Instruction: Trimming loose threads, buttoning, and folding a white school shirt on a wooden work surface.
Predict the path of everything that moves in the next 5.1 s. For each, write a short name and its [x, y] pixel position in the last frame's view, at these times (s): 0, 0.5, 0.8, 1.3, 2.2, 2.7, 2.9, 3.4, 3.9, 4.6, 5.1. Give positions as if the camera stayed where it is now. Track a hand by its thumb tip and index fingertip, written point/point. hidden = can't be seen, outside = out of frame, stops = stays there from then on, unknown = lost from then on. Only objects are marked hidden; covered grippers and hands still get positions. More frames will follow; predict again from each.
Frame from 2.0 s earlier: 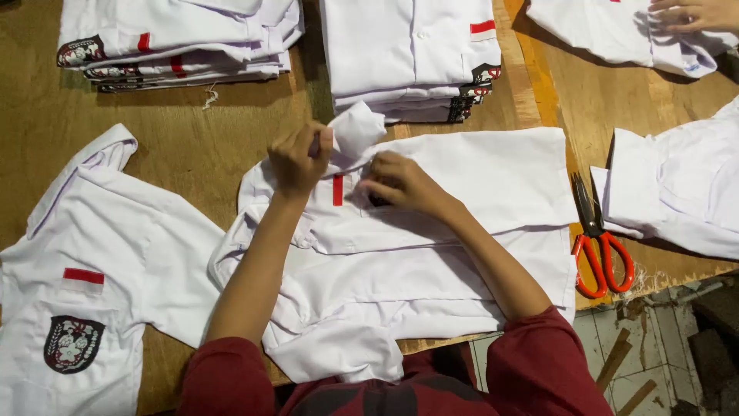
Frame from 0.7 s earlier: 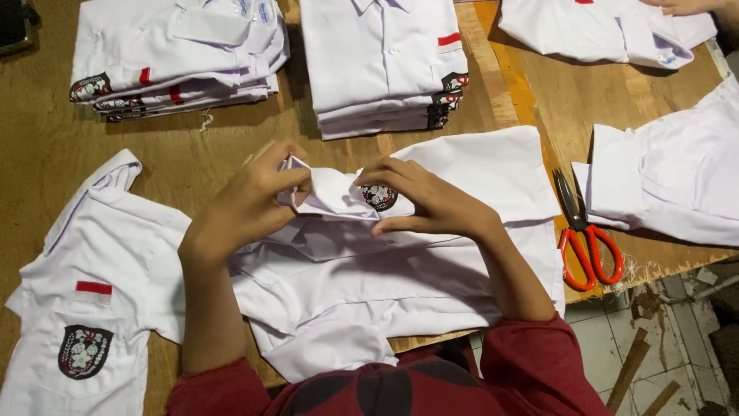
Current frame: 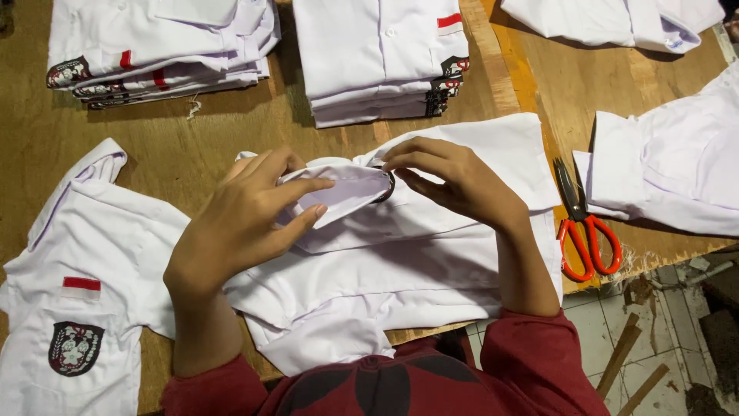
left hand: [321, 209]/[331, 178] [337, 218]/[346, 194] [336, 219]/[349, 194] [334, 222]/[348, 195] [333, 223]/[348, 196] [336, 174]/[353, 156] [409, 207]/[380, 156] [370, 184]/[377, 175] [382, 189]/[381, 181] [392, 195]/[390, 188] [390, 196]/[385, 190]
right hand: [398, 176]/[383, 168] [384, 187]/[379, 174] [397, 178]/[397, 178] [410, 171]/[412, 166] [410, 173]/[409, 165] [388, 191]/[390, 188] [388, 183]/[391, 189] [399, 180]/[389, 182] [402, 192]/[394, 173] [400, 192]/[403, 190] [409, 191]/[412, 188]

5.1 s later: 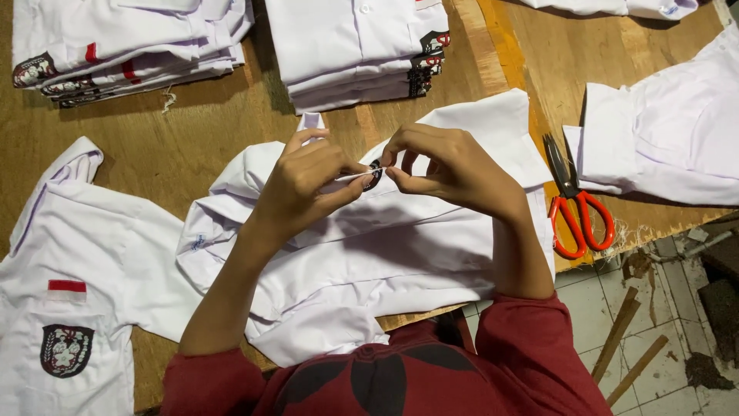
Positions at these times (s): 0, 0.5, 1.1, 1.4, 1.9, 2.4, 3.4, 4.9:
white school shirt: [376, 231] [382, 228] [389, 227] [401, 221] [418, 222] [422, 221] [393, 215] [389, 214]
red-handled scissors: [570, 194] [570, 194] [570, 194] [570, 194] [575, 195] [573, 202] [429, 206] [435, 210]
left hand: [368, 177]/[363, 172] [372, 177]/[367, 172] [414, 178]/[409, 169] [436, 193]/[432, 185] [433, 204]/[430, 199] [436, 191]/[435, 190] [398, 134]/[401, 131] [418, 159]/[424, 156]
right hand: [387, 171]/[389, 167] [383, 173]/[374, 165] [423, 182]/[436, 182] [457, 189]/[460, 186] [580, 220]/[598, 206] [559, 220]/[573, 227] [403, 262]/[425, 204] [413, 237]/[430, 209]

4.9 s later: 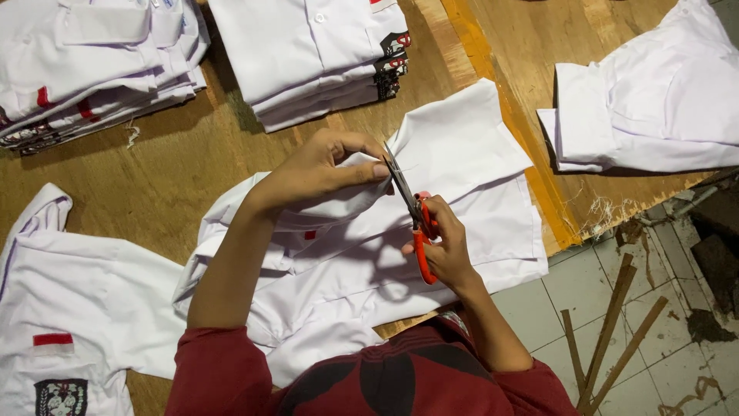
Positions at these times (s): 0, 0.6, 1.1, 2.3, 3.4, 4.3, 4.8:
white school shirt: [367, 231] [368, 232] [396, 224] [398, 226] [351, 225] [360, 246] [364, 224]
red-handled scissors: [417, 215] [426, 218] [538, 179] [558, 177] [560, 185] stops
left hand: [389, 171]/[395, 167] [394, 180]/[402, 175] [398, 171]/[404, 165] [395, 173]/[397, 172] [253, 68]/[248, 61] [298, 166]/[304, 147] [197, 261]/[224, 234]
right hand: [399, 245]/[413, 214] [407, 240]/[420, 212] [522, 199]/[547, 186] [566, 175]/[575, 165] [463, 88]/[460, 80] [474, 112]/[469, 103] [504, 169]/[496, 150]

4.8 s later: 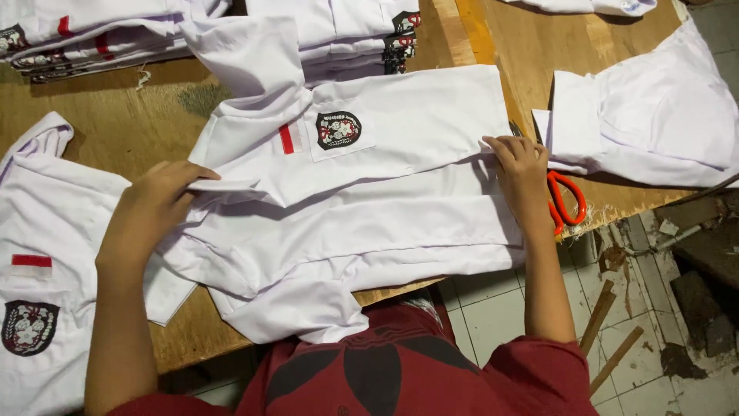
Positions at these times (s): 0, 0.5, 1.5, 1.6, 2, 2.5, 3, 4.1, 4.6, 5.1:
white school shirt: [352, 191] [352, 196] [362, 193] [363, 197] [358, 203] [351, 206] [360, 199] [362, 197] [356, 197] [364, 179]
left hand: [185, 201]/[215, 180] [167, 210]/[199, 185] [194, 167]/[197, 177] [228, 207]/[225, 205] [218, 238]/[246, 224] [229, 300]/[229, 260] [220, 238]/[216, 241] [215, 213]/[207, 214] [234, 107]/[227, 119] [171, 71]/[174, 72]
right hand: [493, 159]/[486, 139] [528, 155]/[506, 149] [532, 131]/[525, 133] [518, 152]/[512, 153] [535, 203]/[514, 185] [535, 208]/[529, 203] [533, 176]/[539, 172] [501, 180]/[526, 180] [512, 153]/[527, 147] [546, 108]/[548, 120]

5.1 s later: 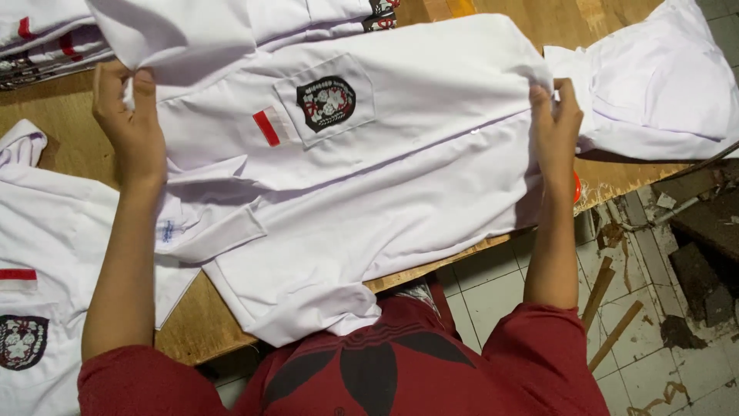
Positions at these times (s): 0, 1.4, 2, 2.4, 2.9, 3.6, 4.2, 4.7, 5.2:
white school shirt: [352, 171] [363, 170] [360, 164] [365, 161] [362, 159] [361, 159] [355, 160] stops
left hand: [140, 68]/[144, 70] [266, 206]/[245, 188] [264, 207]/[250, 186] [275, 211]/[245, 197] [243, 195]/[242, 201] [243, 195]/[240, 207] [235, 193]/[235, 212] [239, 187]/[240, 208] [206, 182]/[222, 159]
right hand: [537, 86]/[540, 98] [419, 144]/[419, 128] [258, 159]/[257, 155] [273, 179]/[276, 169] [274, 173]/[274, 167] [267, 177]/[272, 182] [255, 186]/[256, 183] [251, 195]/[259, 188] [253, 181]/[266, 177]

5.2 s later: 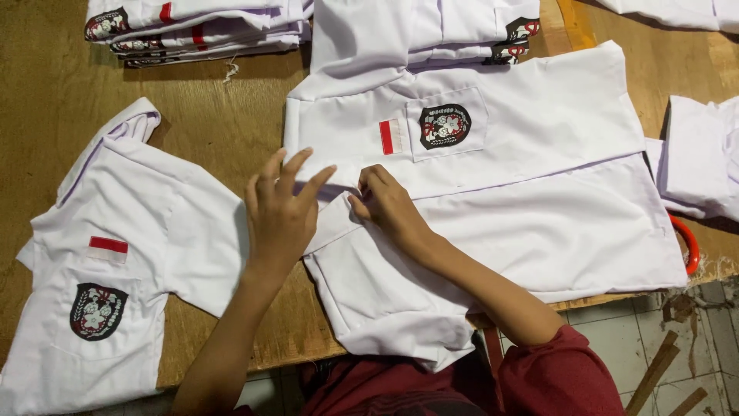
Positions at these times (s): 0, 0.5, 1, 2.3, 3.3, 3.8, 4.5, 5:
left hand: [308, 190]/[331, 170] [322, 194]/[341, 190] [318, 193]/[338, 192] [328, 192]/[341, 192] [316, 184]/[331, 186] [322, 190]/[333, 197] [355, 213]/[331, 220] [352, 214]/[329, 226]
right hand: [349, 196]/[362, 193] [356, 201]/[362, 192] [357, 204]/[356, 204] [367, 192]/[363, 189] [357, 197]/[352, 189] [358, 212]/[357, 203] stops

